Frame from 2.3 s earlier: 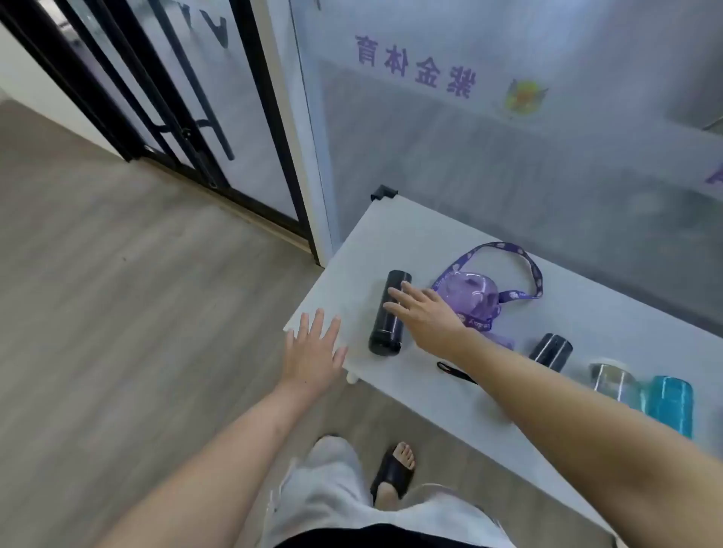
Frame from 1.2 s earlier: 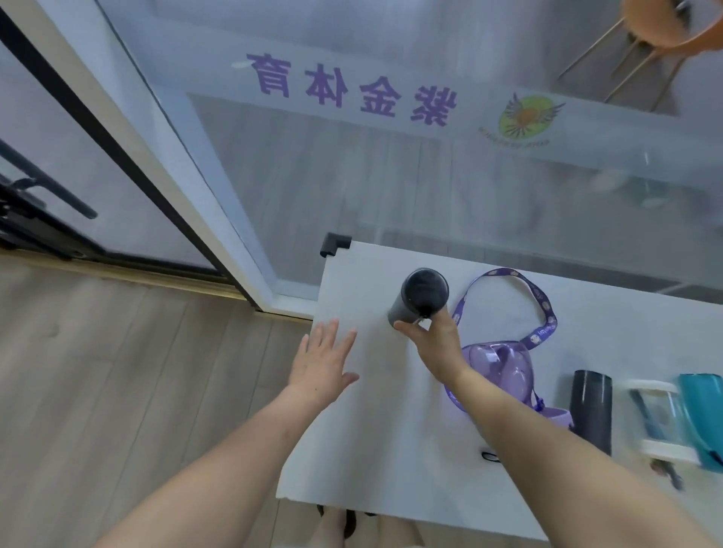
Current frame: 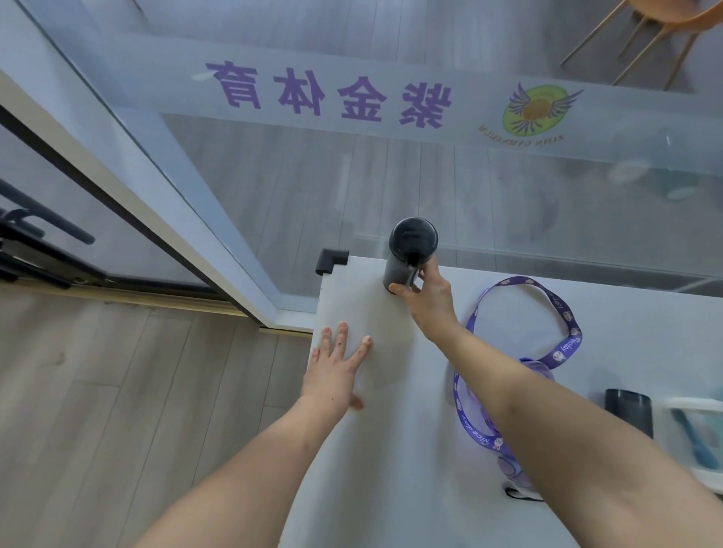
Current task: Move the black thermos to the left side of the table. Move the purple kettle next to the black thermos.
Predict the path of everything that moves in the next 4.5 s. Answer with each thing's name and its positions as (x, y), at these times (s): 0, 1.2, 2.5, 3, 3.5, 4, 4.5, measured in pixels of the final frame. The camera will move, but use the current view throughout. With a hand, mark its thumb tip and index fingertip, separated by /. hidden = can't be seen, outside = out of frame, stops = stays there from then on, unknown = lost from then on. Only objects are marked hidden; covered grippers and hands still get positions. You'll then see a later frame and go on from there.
purple kettle with strap: (522, 418) (522, 418) (569, 403) (556, 409) (550, 408) (539, 383) (511, 319)
left hand: (358, 399)/(365, 333) (428, 447)/(427, 381) (426, 445)/(426, 379) (426, 443)/(425, 379) (427, 446)/(426, 381) (429, 441)/(423, 373) (424, 440)/(418, 365)
right hand: (393, 289)/(410, 259) (561, 477)/(560, 429) (579, 348)/(565, 339) (538, 353)/(539, 318) (543, 435)/(535, 352) (535, 415)/(552, 341) (508, 338)/(519, 278)

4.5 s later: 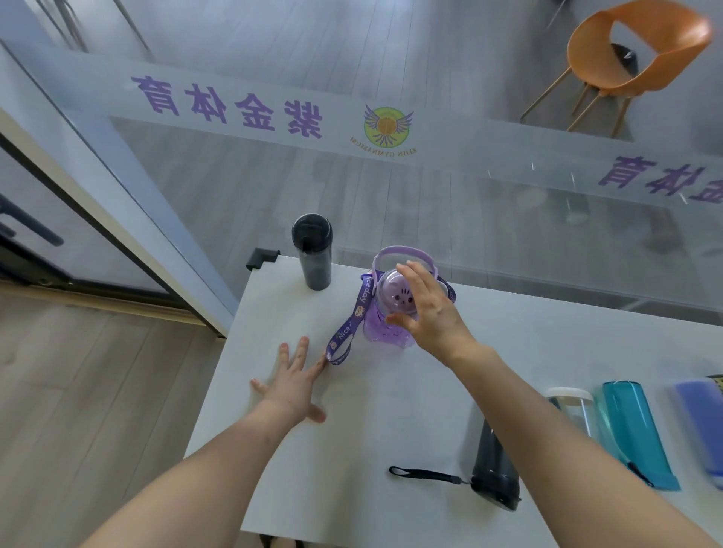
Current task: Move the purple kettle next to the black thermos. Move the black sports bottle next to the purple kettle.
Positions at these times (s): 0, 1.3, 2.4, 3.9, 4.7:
purple kettle with strap: (394, 305) (393, 284) stops
black sports bottle with wrist strap: (496, 463) (496, 463) (536, 456) (570, 363) (541, 320)
left hand: (322, 420)/(326, 352) (323, 419)/(328, 349) (411, 439)/(420, 390) (405, 433)/(421, 389) (445, 417)/(443, 356)
right hand: (388, 320)/(399, 268) (389, 296)/(400, 245) (517, 429)/(475, 415) (488, 367)/(512, 333) (484, 340)/(501, 321)

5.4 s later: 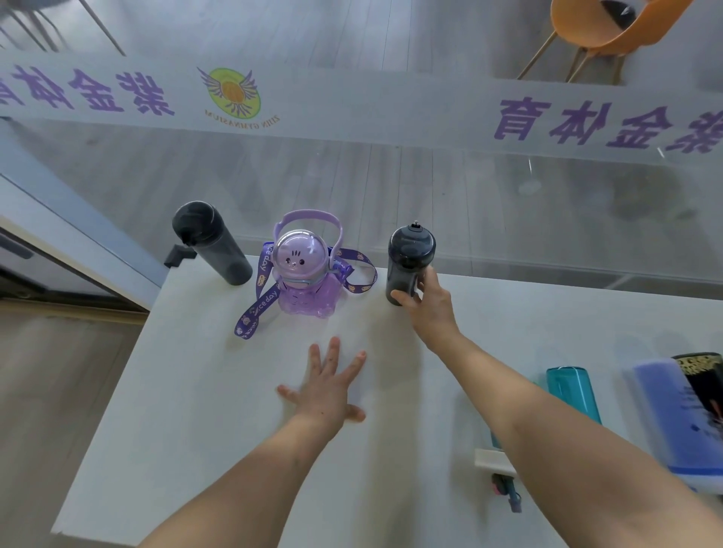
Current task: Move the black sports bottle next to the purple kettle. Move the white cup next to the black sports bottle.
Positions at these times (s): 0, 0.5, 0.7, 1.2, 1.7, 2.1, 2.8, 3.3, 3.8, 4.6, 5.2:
white-lidded clear straw cup: (495, 454) (495, 454) (495, 454) (495, 454) (495, 454) (495, 454) (514, 428) (538, 365) (542, 354) (507, 303) (491, 279)
left hand: (362, 415)/(364, 350) (362, 415)/(363, 350) (362, 415)/(364, 351) (362, 415)/(364, 350) (362, 415)/(364, 351) (360, 418)/(363, 352) (379, 436)/(386, 374) (423, 431)/(418, 366) (424, 430)/(418, 364) (426, 423)/(415, 354) (426, 423)/(414, 353)
right hand: (398, 295)/(412, 277) (395, 295)/(408, 274) (394, 295)/(407, 275) (393, 292)/(404, 271) (394, 293)/(405, 270) (458, 339)/(454, 312) (505, 393)/(493, 376) (533, 321)/(512, 317) (507, 363)/(529, 316) (491, 318)/(503, 275) (486, 294)/(495, 252)

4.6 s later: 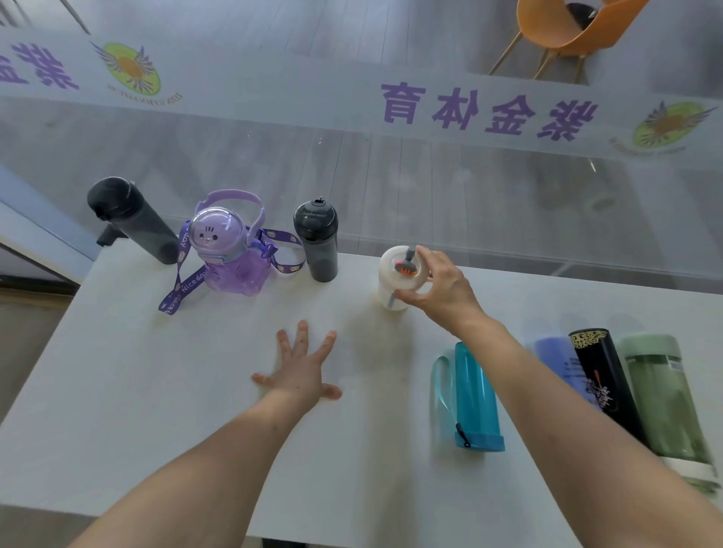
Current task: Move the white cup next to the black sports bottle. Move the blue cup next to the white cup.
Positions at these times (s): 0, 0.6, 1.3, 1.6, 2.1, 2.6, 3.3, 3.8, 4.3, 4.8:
white-lidded clear straw cup: (401, 277) (397, 257) stops
teal blue cup: (477, 398) (477, 398) (477, 398) (477, 398) (472, 397) (489, 345) (491, 322) (482, 276) (478, 263) (482, 265)
left hand: (341, 394)/(334, 330) (340, 394)/(334, 329) (339, 394)/(334, 330) (338, 393)/(333, 330) (372, 421)/(372, 354) (372, 427)/(373, 353) (428, 407)/(419, 340) stops
right hand: (395, 293)/(410, 254) (395, 272)/(407, 234) (394, 275)/(425, 224) (444, 307)/(446, 277) (491, 404)/(452, 369) (459, 368)/(477, 347) (472, 348)/(491, 330) (468, 305)/(479, 286) (465, 291)/(475, 272) (467, 293)/(477, 273)

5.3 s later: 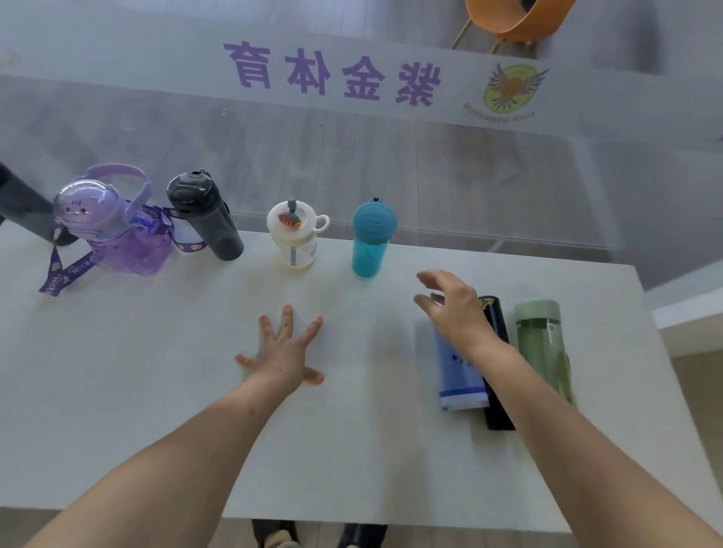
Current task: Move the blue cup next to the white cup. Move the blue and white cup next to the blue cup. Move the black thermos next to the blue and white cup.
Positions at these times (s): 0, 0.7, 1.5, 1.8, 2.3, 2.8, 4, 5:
blue and white cup: (460, 368) (438, 340) (460, 277) (457, 273) (449, 245) (453, 247) (446, 243) (446, 243)
black thermos with gold pattern: (496, 364) (496, 364) (496, 364) (496, 364) (496, 364) (496, 364) (499, 364) (537, 302)
left hand: (321, 380)/(319, 315) (369, 404)/(361, 335) (368, 395)/(361, 334) (368, 391)/(366, 324) (366, 392)/(365, 324) (366, 392)/(365, 323) (378, 388)/(374, 333) (429, 402)/(423, 348)
right hand: (417, 299)/(419, 276) (422, 371)/(415, 336) (466, 256)/(480, 249) (439, 292)/(471, 256) (431, 264)/(466, 230) (437, 264)/(471, 228) (489, 377)/(488, 349) (539, 289)/(523, 278)

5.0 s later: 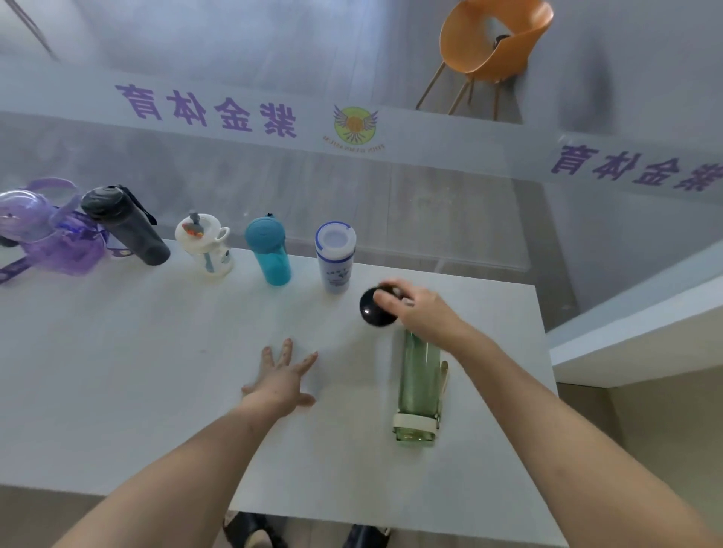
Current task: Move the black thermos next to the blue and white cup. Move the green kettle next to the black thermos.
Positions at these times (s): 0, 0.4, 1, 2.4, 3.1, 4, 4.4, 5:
black thermos with gold pattern: (381, 306) (407, 272) (409, 272) (407, 262) stops
translucent green kettle: (419, 382) (419, 382) (419, 382) (419, 381) (433, 370) (511, 331) (505, 332) (491, 279)
left hand: (311, 401)/(316, 351) (339, 389)/(337, 332) (338, 390)/(337, 333) (337, 390)/(337, 332) (340, 390)/(342, 337) (374, 392)/(379, 342) stops
right hand: (376, 295)/(378, 286) (419, 234)/(412, 249) (395, 290)/(418, 260) (431, 343)/(397, 334) (456, 382)/(450, 341) (474, 354)/(513, 344) (465, 354)/(495, 345) (454, 305)/(487, 298)

